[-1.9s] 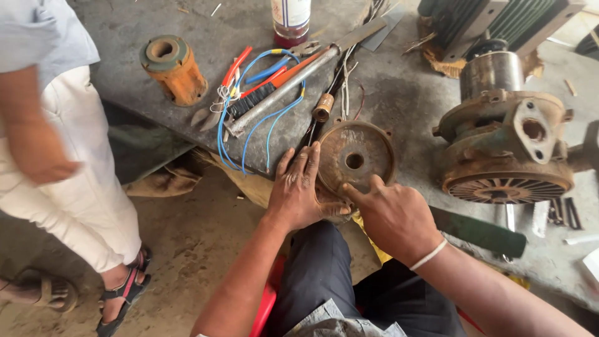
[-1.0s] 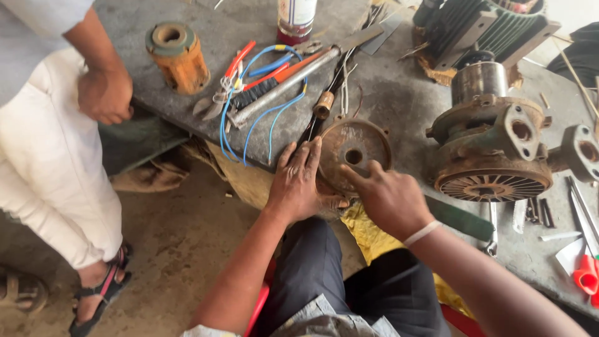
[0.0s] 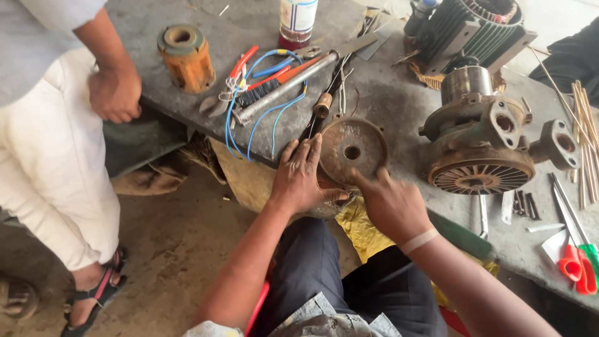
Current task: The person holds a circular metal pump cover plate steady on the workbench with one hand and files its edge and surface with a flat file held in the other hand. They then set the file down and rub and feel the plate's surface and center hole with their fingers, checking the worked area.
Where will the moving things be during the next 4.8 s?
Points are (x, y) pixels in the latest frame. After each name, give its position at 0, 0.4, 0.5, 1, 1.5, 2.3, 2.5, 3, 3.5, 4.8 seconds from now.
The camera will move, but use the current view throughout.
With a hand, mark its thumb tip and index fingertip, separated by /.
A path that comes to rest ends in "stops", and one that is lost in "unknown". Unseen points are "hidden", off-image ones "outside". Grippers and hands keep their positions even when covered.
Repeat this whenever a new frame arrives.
long flat dark green file: (440, 225) (441, 234) (420, 203) (440, 230) (408, 198) (420, 211) (418, 209) (416, 212) (411, 213) (439, 220)
rusty circular pump cover plate: (352, 153) (353, 153) (353, 152) (354, 154) (353, 153) (344, 152) (344, 152) (341, 157) (343, 158) (353, 155)
left hand: (346, 199)/(314, 132) (347, 197)/(314, 131) (347, 196)/(315, 132) (350, 199)/(316, 134) (343, 196)/(316, 137) (336, 197)/(309, 137) (311, 189)/(305, 117) (309, 197)/(302, 128) (311, 198)/(304, 129) (328, 193)/(317, 124)
right hand: (367, 192)/(350, 164) (366, 188)/(349, 163) (361, 180)/(345, 156) (362, 187)/(340, 161) (352, 182)/(332, 155) (351, 196)/(331, 171) (356, 201)/(332, 177) (339, 201)/(321, 172) (347, 199)/(328, 169) (370, 190)/(346, 164)

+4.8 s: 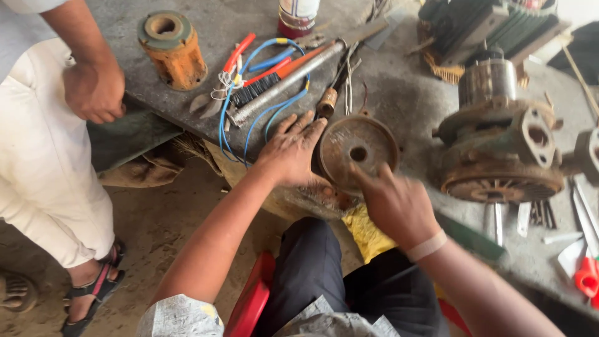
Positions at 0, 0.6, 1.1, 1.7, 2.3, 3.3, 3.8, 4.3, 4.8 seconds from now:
long flat dark green file: (448, 227) (450, 241) (412, 200) (438, 224) (430, 224) (416, 205) (443, 225) (424, 213) (430, 215)
left hand: (331, 193)/(320, 118) (333, 189)/(318, 116) (327, 190)/(315, 118) (344, 195)/(309, 121) (344, 192)/(307, 131) (308, 175)/(323, 106) (319, 188)/(319, 116) (328, 192)/(317, 118) (326, 192)/(316, 119)
right hand: (376, 192)/(351, 163) (369, 191)/(345, 161) (351, 183)/(334, 152) (365, 179)/(346, 153) (345, 185)/(333, 152) (340, 202)/(330, 160) (361, 200)/(333, 168) (356, 194)/(335, 161) (346, 201)/(332, 164)

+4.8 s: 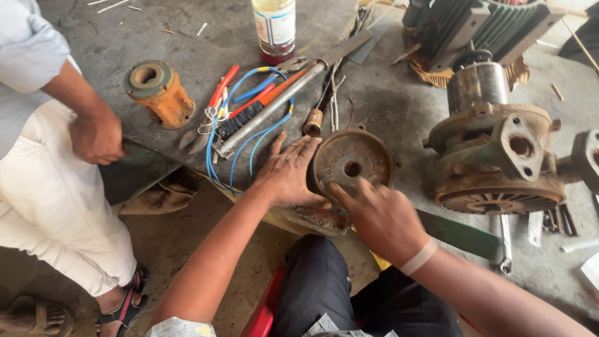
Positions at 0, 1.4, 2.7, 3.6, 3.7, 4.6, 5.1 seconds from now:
long flat dark green file: (435, 227) (448, 223) (507, 238) (487, 211) (464, 199) (456, 188) (458, 211)
rusty circular pump cover plate: (353, 168) (364, 161) (372, 160) (373, 162) (371, 159) (373, 166) (369, 168)
left hand: (328, 209)/(313, 136) (347, 202)/(321, 131) (355, 204)/(330, 131) (354, 203)/(331, 130) (352, 203)/(329, 129) (338, 198)/(341, 128) (336, 201)/(334, 130)
right hand: (347, 217)/(329, 180) (374, 198)/(348, 170) (397, 192)/(388, 173) (384, 195)/(365, 175) (378, 186)/(357, 164) (376, 197)/(348, 177) (361, 195)/(339, 175)

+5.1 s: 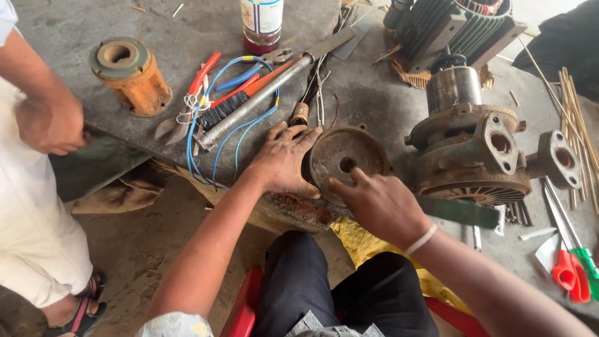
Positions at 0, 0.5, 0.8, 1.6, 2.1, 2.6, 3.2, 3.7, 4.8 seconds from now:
long flat dark green file: (432, 206) (409, 201) (411, 206) (426, 206) (437, 212) (445, 214) (431, 221) (411, 191) (442, 208)
left hand: (316, 197)/(314, 126) (318, 196)/(310, 127) (324, 195)/(309, 126) (332, 195)/(313, 124) (335, 196)/(314, 127) (331, 199)/(314, 128) (333, 198)/(309, 126) (334, 193)/(312, 124) (329, 206)/(297, 143)
right hand: (342, 191)/(321, 171) (330, 180)/(318, 162) (335, 181)/(321, 161) (347, 175)/(333, 158) (354, 177)/(341, 163) (361, 190)/(347, 170) (350, 178)/(338, 157) (347, 162)/(336, 149) (355, 198)/(339, 182)

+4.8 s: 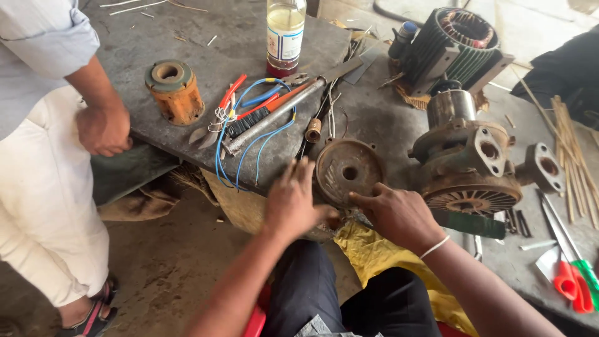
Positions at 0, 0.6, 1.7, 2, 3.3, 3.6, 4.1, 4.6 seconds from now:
long flat dark green file: (445, 219) (438, 213) (423, 221) (445, 219) (428, 206) (423, 208) (446, 206) (412, 200)
left hand: (337, 217)/(308, 156) (303, 206)/(330, 138) (326, 214)/(324, 143) (327, 214)/(326, 142) (332, 216)/(329, 142) (334, 215)/(330, 142) (333, 213)/(328, 140) (327, 214)/(322, 142)
right hand: (362, 209)/(347, 194) (359, 218)/(338, 205) (351, 208)/(332, 185) (359, 208)/(339, 189) (358, 204)/(336, 186) (353, 196)/(331, 177) (353, 201)/(331, 186) (345, 193)/(329, 178)

